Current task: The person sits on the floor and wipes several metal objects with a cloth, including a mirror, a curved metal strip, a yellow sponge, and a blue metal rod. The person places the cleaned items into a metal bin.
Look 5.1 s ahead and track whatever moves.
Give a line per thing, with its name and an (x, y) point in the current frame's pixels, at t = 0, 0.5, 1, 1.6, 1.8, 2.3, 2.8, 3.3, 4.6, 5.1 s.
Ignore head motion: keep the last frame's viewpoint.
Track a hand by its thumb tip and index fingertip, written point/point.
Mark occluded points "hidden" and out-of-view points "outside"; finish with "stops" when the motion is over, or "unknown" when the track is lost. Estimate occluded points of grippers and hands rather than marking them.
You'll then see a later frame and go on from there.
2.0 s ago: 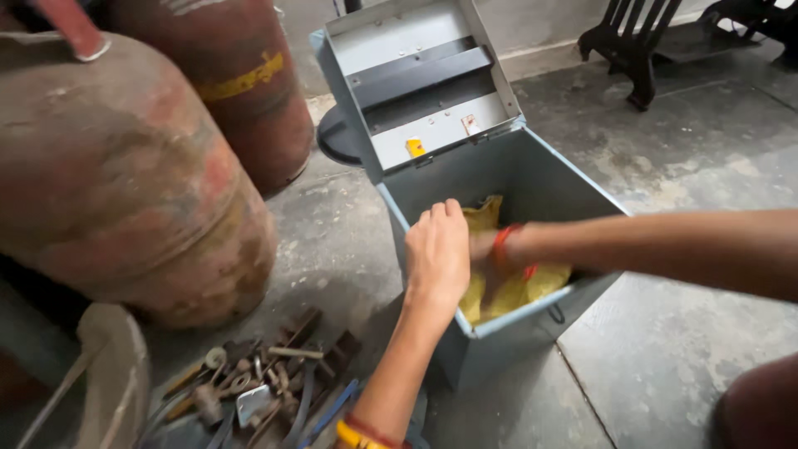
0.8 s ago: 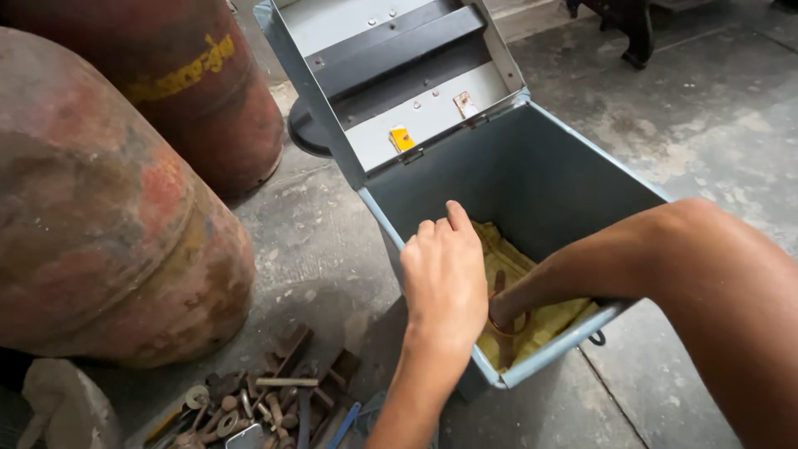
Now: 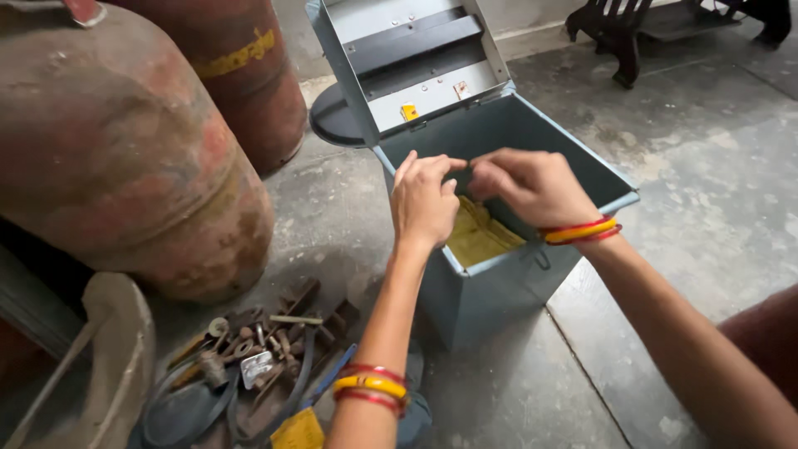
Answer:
blue-grey metal bin with hinged lid: (493, 224) (494, 235) (409, 192) (394, 208) stops
light blue cloth: (411, 405) (411, 405) (411, 405) (411, 405) (397, 409) (415, 419) (460, 420) (469, 420) (329, 443) (384, 418)
long curved dark grey strip: (297, 393) (297, 393) (297, 393) (297, 393) (297, 393) (304, 377) (353, 364) (361, 374) outside outside
black rear-view mirror with stem: (185, 412) (185, 412) (185, 412) (185, 412) (185, 412) (185, 412) (185, 412) (185, 412) (207, 430) (117, 435)
left hand: (449, 182)/(461, 164) (424, 204)/(405, 185) (354, 189)/(338, 181) (347, 396)/(340, 368) (350, 429)/(350, 394) (313, 426)/(308, 421) (371, 429)/(363, 420) (410, 387)/(380, 365) (180, 440)/(179, 443) outside/(84, 434)
right hand: (477, 191)/(471, 165) (519, 273)/(505, 233) (412, 220)/(412, 198) (360, 430)/(349, 357) (369, 443)/(358, 388) (395, 435)/(387, 391) outside/(421, 417) (452, 447)/(428, 412) outside/(259, 433) outside/(315, 415)

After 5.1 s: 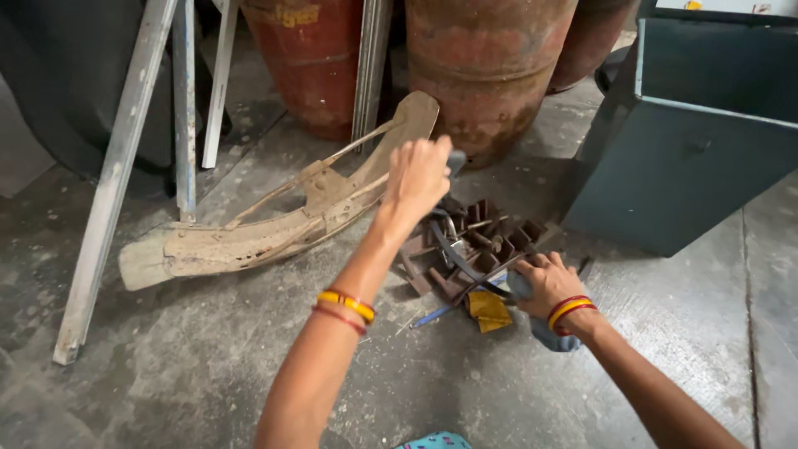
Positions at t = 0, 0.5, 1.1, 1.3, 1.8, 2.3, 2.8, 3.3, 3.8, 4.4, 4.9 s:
light blue cloth: (546, 312) (617, 313) (656, 418) (671, 423) (639, 339) (633, 336) (632, 335) (654, 306) (663, 287) (659, 291) (637, 352)
black rear-view mirror with stem: (443, 172) (593, 227) (645, 350) (643, 353) (654, 343) (643, 335) (641, 332) (639, 316) (633, 312) (632, 306) (643, 318)
left hand: (443, 165)/(444, 153) (610, 194)/(610, 181) (668, 334)/(662, 321) (656, 348)/(645, 319) (607, 378)/(603, 331) (613, 365)/(594, 318) (618, 368)/(595, 317) (612, 339)/(598, 297) (626, 345)/(594, 298) (620, 339)/(593, 296) (603, 371)/(592, 304)
right hand: (519, 304)/(515, 263) (607, 292)/(607, 248) (647, 387)/(639, 377) (655, 394)/(682, 392) (606, 351)/(623, 327) (612, 340)/(630, 326) (611, 332)/(632, 320) (628, 298)/(647, 295) (633, 291)/(653, 283) (636, 282)/(659, 285) (618, 364)/(645, 341)

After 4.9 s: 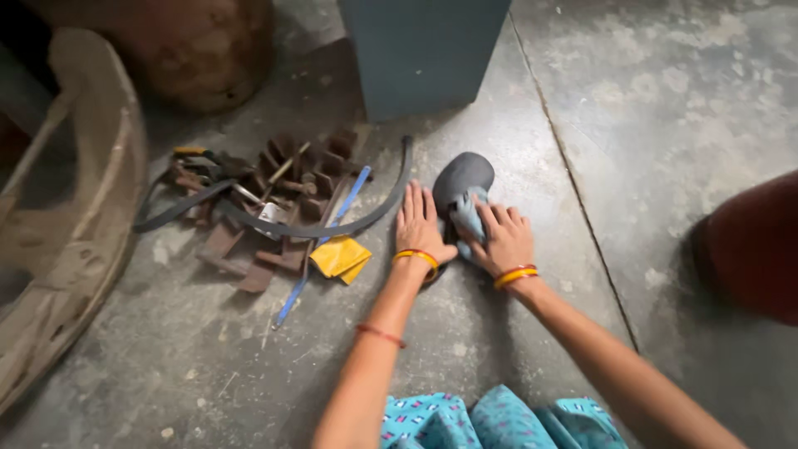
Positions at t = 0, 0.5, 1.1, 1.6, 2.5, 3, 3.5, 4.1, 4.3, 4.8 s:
light blue cloth: (471, 218) (448, 199) (468, 282) (440, 282) (487, 247) (441, 212) (421, 207) (441, 163) (466, 153) (496, 145)
black rear-view mirror with stem: (464, 182) (461, 174) (459, 188) (457, 180) (460, 180) (428, 234) (446, 260) (462, 283) (453, 267) (461, 275)
left hand: (456, 248)/(421, 190) (441, 279)/(401, 232) (430, 283)/(394, 234) (417, 285)/(406, 273) (425, 284)/(411, 273) (419, 245)/(409, 200) (442, 223)/(463, 201) (474, 212)/(471, 225) (478, 211)/(470, 232) (476, 208)/(467, 234)
right hand: (463, 235)/(475, 201) (444, 225)/(435, 189) (459, 256)/(451, 256) (432, 289)/(434, 257) (497, 267)/(471, 236) (444, 208)/(458, 171) (413, 201)/(452, 163) (430, 139)/(434, 135) (464, 123)/(469, 118) (482, 137)/(470, 112)

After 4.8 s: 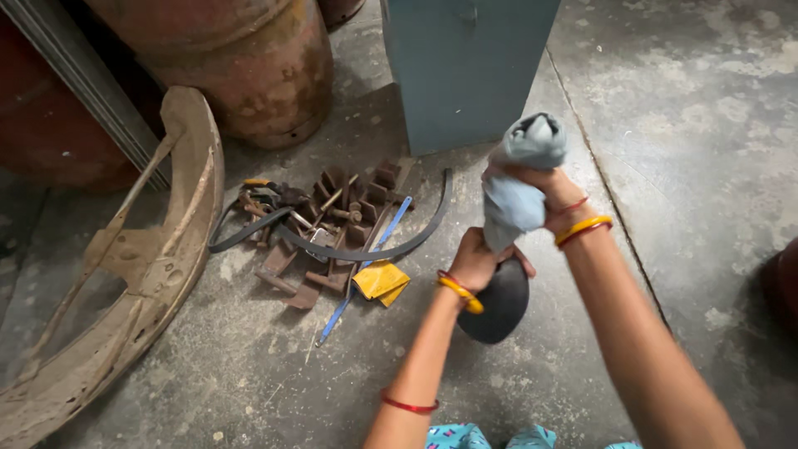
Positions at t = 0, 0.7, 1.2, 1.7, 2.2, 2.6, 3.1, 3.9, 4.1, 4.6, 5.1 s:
light blue cloth: (521, 178) (487, 245) (526, 251) (466, 253) (463, 255) (470, 254) (468, 241) (475, 238) (501, 188) (520, 180) (540, 204)
black rear-view mirror with stem: (494, 299) (479, 278) (482, 251) (477, 254) (470, 253) (482, 249) (478, 276) (479, 300) (479, 300) (460, 310) (471, 319)
left hand: (507, 236)/(499, 260) (418, 198)/(433, 219) (434, 204)/(456, 181) (412, 216)/(449, 202) (402, 218)/(441, 215) (375, 195)/(440, 156) (415, 198)/(464, 173) (427, 225)/(444, 195) (482, 230)/(487, 233) (463, 233)/(470, 242) (495, 213)/(519, 289)
right hand: (508, 171)/(498, 151) (490, 239)/(469, 248) (527, 228)/(510, 234) (450, 271)/(471, 225) (462, 294)/(459, 253) (453, 277)/(448, 213) (470, 258)/(470, 219) (457, 233)/(471, 209) (491, 197)/(507, 187) (522, 190)/(483, 147) (537, 191)/(519, 183)

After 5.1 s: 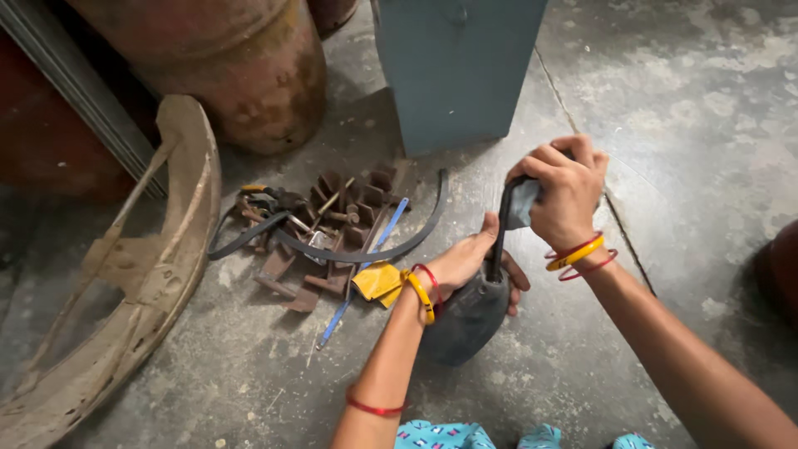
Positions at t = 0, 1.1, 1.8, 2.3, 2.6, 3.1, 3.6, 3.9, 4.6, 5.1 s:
light blue cloth: (530, 200) (586, 252) (586, 252) (586, 252) (586, 252) (586, 252) (579, 258) (517, 196) (497, 261) (474, 239)
black rear-view mirror with stem: (469, 318) (429, 275) (437, 247) (436, 237) (447, 255) (452, 278) (446, 280) (456, 281) stops
left hand: (489, 212)/(516, 286) (455, 271)/(451, 258) (451, 267)/(453, 214) (445, 262)/(462, 221) (439, 277)/(458, 243) (438, 310)/(465, 279) (486, 314)/(457, 260) (493, 298)/(456, 246) (487, 300)/(448, 241) (483, 290)/(445, 241)
right hand: (529, 189)/(511, 181) (494, 224)/(506, 211) (532, 209)/(559, 225) (543, 239)/(555, 243) (550, 213)/(558, 239) (562, 215)/(565, 241) (562, 268)/(570, 242) (528, 218)/(522, 190) (520, 252)/(512, 236) (477, 261)/(478, 232)

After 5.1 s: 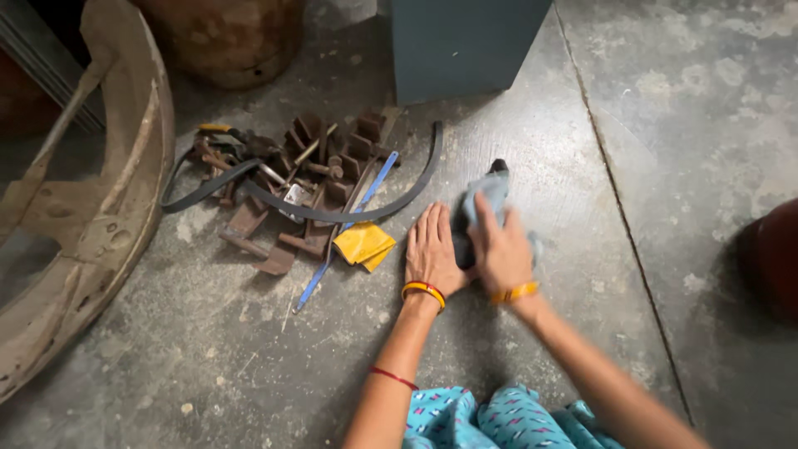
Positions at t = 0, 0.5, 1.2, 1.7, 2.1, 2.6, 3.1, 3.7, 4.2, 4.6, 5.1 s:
light blue cloth: (495, 215) (512, 249) (500, 238) (521, 265) (508, 262) (525, 237) (479, 249) (485, 257) (518, 218) (537, 240) (521, 204)
black rear-view mirror with stem: (454, 247) (455, 249) (452, 247) (454, 247) (453, 249) (451, 252) (435, 254) (471, 216) (469, 222) (472, 218) (479, 219)
left hand: (478, 257)/(442, 203) (485, 264)/(444, 206) (481, 266)/(446, 211) (481, 264)/(447, 208) (479, 267)/(447, 211) (478, 271)/(444, 212) (445, 283)/(419, 225) (445, 275)/(423, 238) (455, 186)/(476, 167) (478, 174)/(476, 173) (459, 221)/(455, 225)
right hand: (476, 228)/(479, 195) (509, 250)/(507, 215) (506, 253)/(483, 228) (505, 257)/(485, 231) (504, 264)/(484, 236) (503, 243)/(488, 210) (460, 268)/(453, 222) (468, 284)/(447, 257) (490, 246)/(464, 215) (531, 287)/(498, 267) (492, 200)/(493, 192)

